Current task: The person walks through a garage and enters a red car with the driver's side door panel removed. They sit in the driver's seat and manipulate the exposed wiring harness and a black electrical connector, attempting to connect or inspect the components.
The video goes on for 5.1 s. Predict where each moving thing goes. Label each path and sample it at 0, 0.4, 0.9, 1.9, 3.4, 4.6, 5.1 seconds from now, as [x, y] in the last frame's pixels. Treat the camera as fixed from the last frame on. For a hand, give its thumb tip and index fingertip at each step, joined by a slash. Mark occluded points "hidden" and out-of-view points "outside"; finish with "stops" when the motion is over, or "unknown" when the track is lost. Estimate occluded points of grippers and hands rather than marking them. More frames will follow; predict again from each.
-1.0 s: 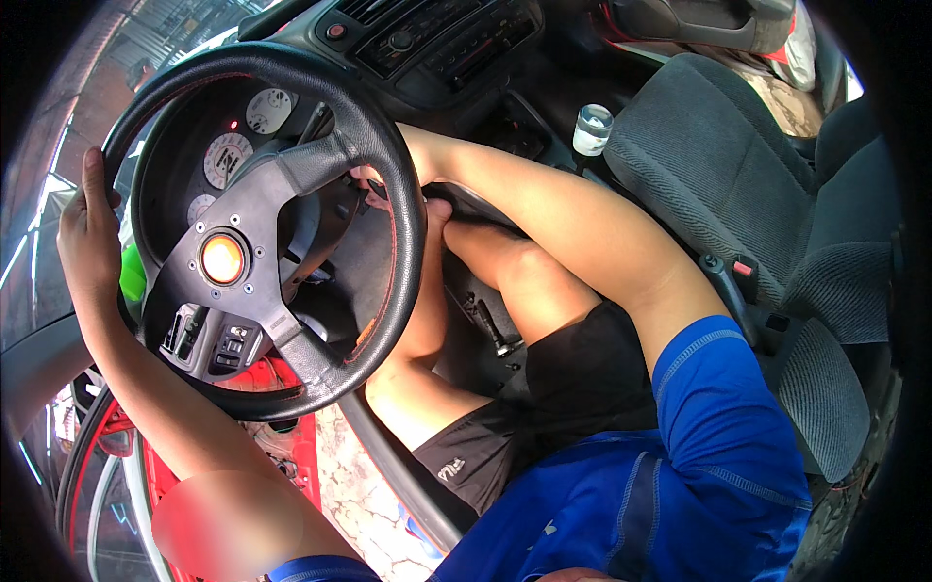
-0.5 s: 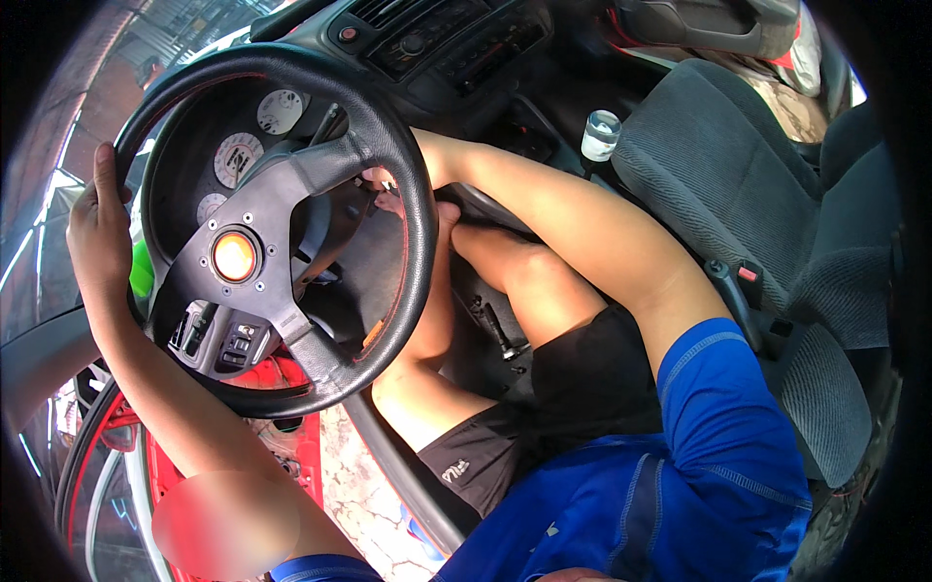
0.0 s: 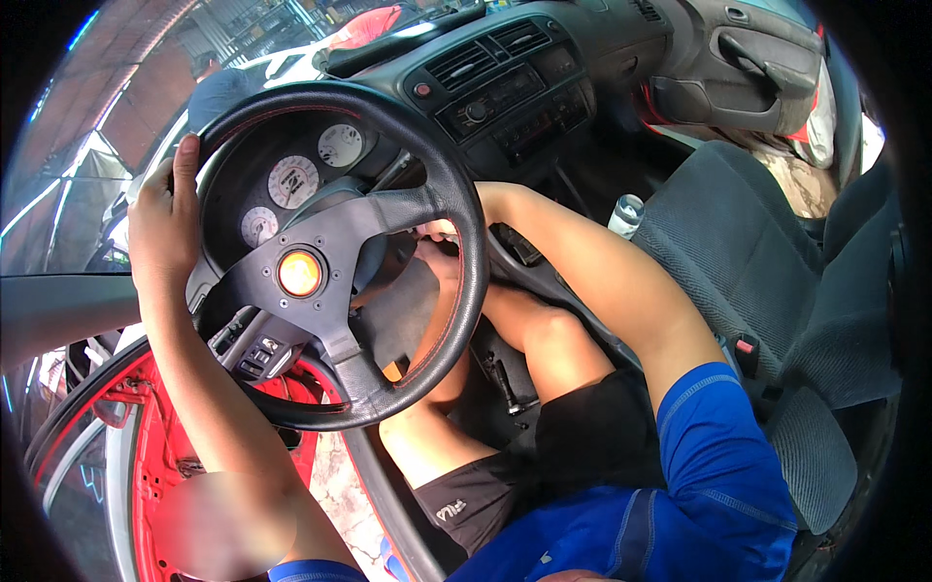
car key with black fob: [443, 243] [447, 241] [439, 232] [425, 214] [467, 247] hidden [430, 220]
left hand: [190, 135]/[183, 175] [192, 136]/[185, 164] [189, 140]/[182, 179] [194, 146]/[177, 151] [201, 149]/[190, 172] [186, 154]/[174, 176] [188, 167]/[177, 146]
right hand: [421, 234]/[425, 236] [425, 231]/[427, 233] [425, 241]/[422, 229] [430, 216]/[424, 210] [421, 220]/[424, 222] [431, 236]/[422, 221] [440, 215]/[425, 206]

